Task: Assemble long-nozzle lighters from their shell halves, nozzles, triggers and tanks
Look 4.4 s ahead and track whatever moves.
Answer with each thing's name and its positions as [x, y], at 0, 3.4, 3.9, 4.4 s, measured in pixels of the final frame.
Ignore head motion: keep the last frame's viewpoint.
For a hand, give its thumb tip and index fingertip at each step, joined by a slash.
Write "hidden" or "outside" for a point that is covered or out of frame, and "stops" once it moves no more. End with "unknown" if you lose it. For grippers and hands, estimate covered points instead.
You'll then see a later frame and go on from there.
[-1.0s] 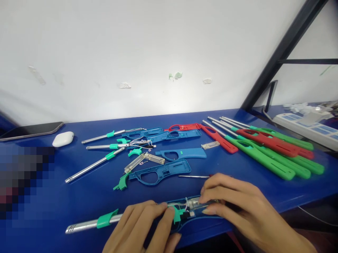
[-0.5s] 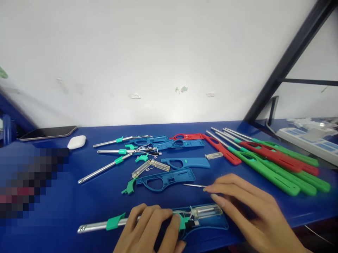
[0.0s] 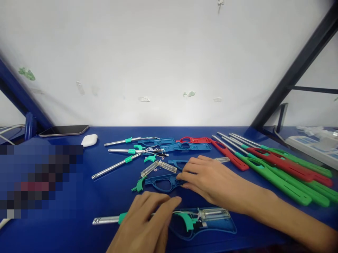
blue long-nozzle lighter: [177, 219] [171, 222] [170, 215] [172, 215]
blue shell cover half: [182, 165] [192, 220] [192, 218] [194, 220]
left hand: [162, 213]/[182, 201] [152, 220]/[164, 217] unknown
right hand: [184, 185]/[179, 184] [226, 233]/[203, 215] [210, 227]/[203, 205] [213, 226]/[210, 211]

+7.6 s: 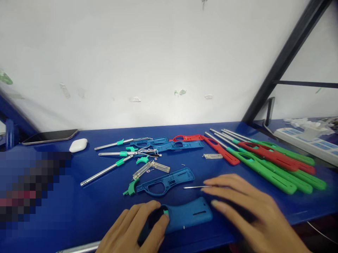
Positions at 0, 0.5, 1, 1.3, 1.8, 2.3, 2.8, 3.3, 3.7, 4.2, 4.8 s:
blue long-nozzle lighter: hidden hidden [154, 218] [153, 218] [154, 218] [154, 219] [154, 220] [153, 220] [154, 220] [154, 220] [137, 227]
red-handled screwdriver: [205, 187] [224, 169] [193, 161] [192, 157] [216, 161] [212, 179] [203, 187] [201, 193] [200, 192] [199, 190] [202, 196]
right hand: [215, 205]/[203, 194] [230, 171]/[224, 170] [184, 165]/[186, 165] [182, 160]/[185, 164] [196, 168]/[205, 176] [198, 181]/[213, 194] [190, 186]/[211, 197] [193, 191]/[210, 201] [187, 193]/[207, 201] [187, 198]/[211, 199] [191, 200]/[211, 206]

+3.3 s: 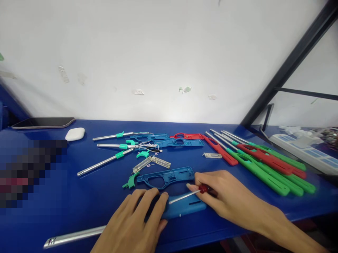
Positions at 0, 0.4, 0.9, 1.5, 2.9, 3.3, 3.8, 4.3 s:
blue long-nozzle lighter: [152, 214] [152, 214] [152, 214] [135, 220] [133, 222] stops
blue shell cover half: [178, 207] [179, 207] [179, 206] [184, 207] [187, 204] stops
red-handled screwdriver: [200, 190] [198, 189] [198, 187] [201, 193] [245, 177] [239, 183] [229, 185] [230, 186]
left hand: [161, 215]/[167, 196] [161, 215]/[167, 196] [160, 213]/[168, 197] [183, 228]/[193, 208] [176, 218]/[197, 207] [182, 220]/[198, 208] [172, 221]/[196, 207] [172, 223]/[197, 208]
right hand: [192, 188]/[208, 198] [187, 190]/[206, 198] [186, 194]/[209, 196] [190, 197]/[209, 202] [248, 174]/[253, 178] [244, 172]/[243, 186] [229, 175]/[232, 187] [232, 180]/[236, 193]

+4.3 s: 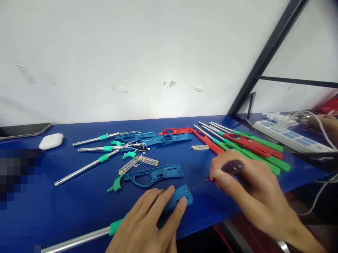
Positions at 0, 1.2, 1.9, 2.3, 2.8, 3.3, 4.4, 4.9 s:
blue shell cover half: [175, 198] [174, 199] [174, 198] [174, 198] [174, 198] [174, 198] [156, 206] [156, 206]
red-handled screwdriver: [211, 177] [197, 177] [199, 178] [201, 173] [200, 176] [200, 179] [196, 178] [199, 177]
right hand: [213, 171]/[217, 183] [199, 169]/[188, 155] [203, 172]/[197, 159] [204, 170]/[195, 153] [205, 172]/[196, 162] [205, 175]/[195, 159] [206, 171]/[195, 157] [206, 170]/[198, 161]

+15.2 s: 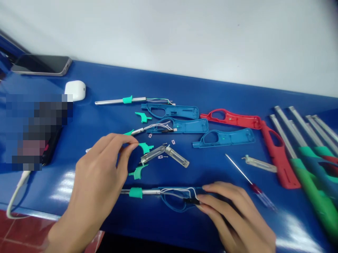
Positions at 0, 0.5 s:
green trigger: [145, 148] [173, 207]
left hand: [133, 143]/[136, 145] [137, 204]/[162, 198]

